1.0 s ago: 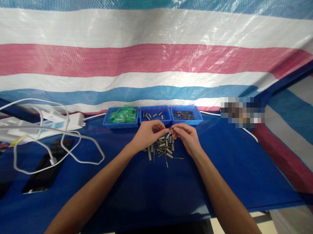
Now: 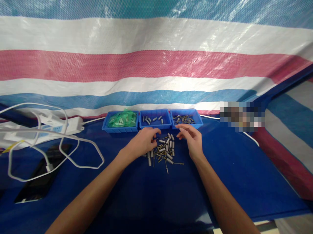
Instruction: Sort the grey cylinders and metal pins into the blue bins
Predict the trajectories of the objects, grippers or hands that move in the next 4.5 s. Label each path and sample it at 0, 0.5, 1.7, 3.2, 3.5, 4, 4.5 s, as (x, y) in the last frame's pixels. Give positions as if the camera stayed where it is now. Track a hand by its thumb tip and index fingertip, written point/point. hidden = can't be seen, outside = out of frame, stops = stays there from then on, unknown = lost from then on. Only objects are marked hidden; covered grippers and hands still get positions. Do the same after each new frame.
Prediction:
thin metal pin: hidden hidden hidden hidden (159, 134) (167, 134) hidden
left hand: (154, 141)/(161, 135) (166, 138)/(166, 137) (172, 135)/(166, 140) (153, 139)/(154, 141) (157, 137)/(158, 139) (165, 135)/(163, 133) (156, 140)/(160, 136)
right hand: (181, 129)/(178, 127) (177, 130)/(175, 130) (172, 136)/(170, 135) (179, 129)/(178, 126) (178, 130)/(176, 127) (172, 137)/(170, 132) (177, 132)/(177, 126)

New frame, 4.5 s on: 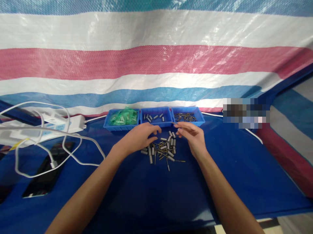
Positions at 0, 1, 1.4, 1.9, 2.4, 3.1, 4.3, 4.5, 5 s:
small grey cylinder: hidden hidden (158, 137) (165, 134) (167, 133) hidden hidden hidden hidden
small grey cylinder: hidden hidden hidden hidden hidden hidden (166, 132) (166, 133) (157, 118)
left hand: (157, 138)/(162, 134) (148, 139)/(156, 139) (154, 139)/(163, 136) (160, 135)/(169, 128) (166, 132)/(170, 133) (149, 135)/(156, 133) (167, 130)/(166, 132) (167, 130)/(166, 133) (159, 122)/(158, 119)
right hand: (178, 129)/(178, 124) (178, 130)/(177, 125) (176, 131)/(174, 127) (167, 139)/(167, 133) (170, 135)/(167, 135) (175, 130)/(171, 129) (169, 138)/(168, 131) (168, 138)/(168, 133) (171, 133)/(170, 131)

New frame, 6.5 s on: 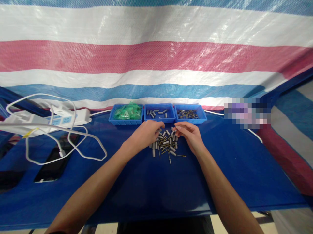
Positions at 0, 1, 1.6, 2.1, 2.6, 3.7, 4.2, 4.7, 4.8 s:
small grey cylinder: (160, 133) (171, 128) (159, 115) hidden hidden hidden hidden hidden hidden
small grey cylinder: hidden hidden hidden hidden (164, 128) (168, 125) (159, 113) hidden hidden
left hand: (158, 131)/(165, 130) (172, 128)/(171, 128) (160, 117)/(160, 117) unknown
right hand: (176, 127)/(175, 125) (172, 132)/(172, 127) (173, 130)/(173, 128) (175, 128)/(174, 126) (174, 128)/(173, 127) (173, 132)/(172, 126) (177, 127)/(175, 124) (185, 127)/(182, 125) (185, 128)/(182, 126)

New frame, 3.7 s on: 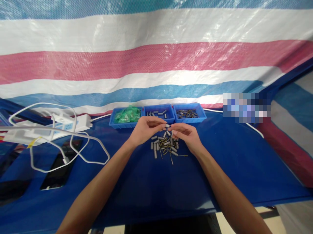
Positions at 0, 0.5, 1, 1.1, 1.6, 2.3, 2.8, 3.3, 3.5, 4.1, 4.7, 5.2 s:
small grey cylinder: (167, 126) (158, 114) hidden hidden hidden hidden hidden hidden hidden hidden hidden hidden
small grey cylinder: hidden hidden hidden hidden hidden hidden hidden hidden (156, 137) (166, 142) (166, 142) (155, 119)
left hand: (167, 127)/(167, 125) (157, 117)/(158, 113) (157, 131)/(161, 130) (155, 134)/(159, 132) (151, 140)/(157, 134) (149, 142)/(158, 135) (153, 136)/(156, 135) (153, 134)/(155, 131) (158, 138)/(156, 135) (168, 150)/(164, 143) (165, 148)/(163, 142) (158, 124)/(157, 117)
right hand: (173, 133)/(171, 127) (176, 128)/(175, 125) (185, 127)/(182, 125) (185, 128)/(182, 126) (184, 128)/(181, 126) (183, 129)/(180, 128) (184, 129)/(180, 127) (185, 129)/(181, 128) (185, 129)/(181, 128) (171, 143)/(168, 136) (169, 146)/(167, 140) (177, 139)/(176, 135)

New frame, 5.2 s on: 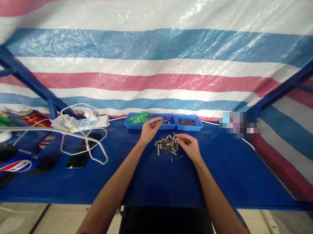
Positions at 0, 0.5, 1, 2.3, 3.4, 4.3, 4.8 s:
thin metal pin: (179, 157) (180, 155) (175, 138) hidden hidden hidden hidden
small grey cylinder: hidden hidden (155, 140) (162, 134) hidden hidden hidden
small grey cylinder: hidden hidden hidden hidden (156, 145) (165, 136) (165, 136)
left hand: (163, 124)/(163, 121) (158, 145)/(162, 143) (155, 143)/(160, 139) (163, 132)/(161, 133) (153, 149)/(160, 139) (167, 138)/(165, 134) (166, 133)/(165, 137)
right hand: (177, 139)/(176, 137) (179, 156)/(179, 153) (175, 140)/(176, 140) (172, 135)/(170, 135) (175, 134)/(174, 134) (168, 139)/(167, 135) (167, 140)/(166, 136)

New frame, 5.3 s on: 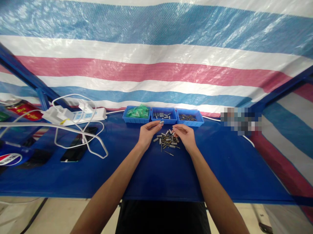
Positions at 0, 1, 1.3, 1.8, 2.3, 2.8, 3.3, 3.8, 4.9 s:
small grey cylinder: (156, 140) (153, 135) (160, 129) (165, 132) (163, 128) hidden hidden hidden hidden
small grey cylinder: hidden hidden hidden hidden hidden (159, 136) (159, 130) (165, 131) hidden
left hand: (163, 126)/(161, 123) (152, 137)/(155, 134) (161, 132)/(160, 128) (166, 129)/(166, 132) (164, 129)/(163, 128) (159, 137)/(163, 134) (160, 131)/(161, 130) (166, 128)/(166, 130) (160, 135)/(166, 136)
right hand: (173, 129)/(173, 128) (174, 128)/(174, 127) (171, 131)/(171, 128) (169, 135)/(168, 131) (169, 133)/(168, 131) (175, 128)/(174, 127) (173, 129)/(172, 128) (168, 135)/(167, 130) (179, 126)/(179, 125)

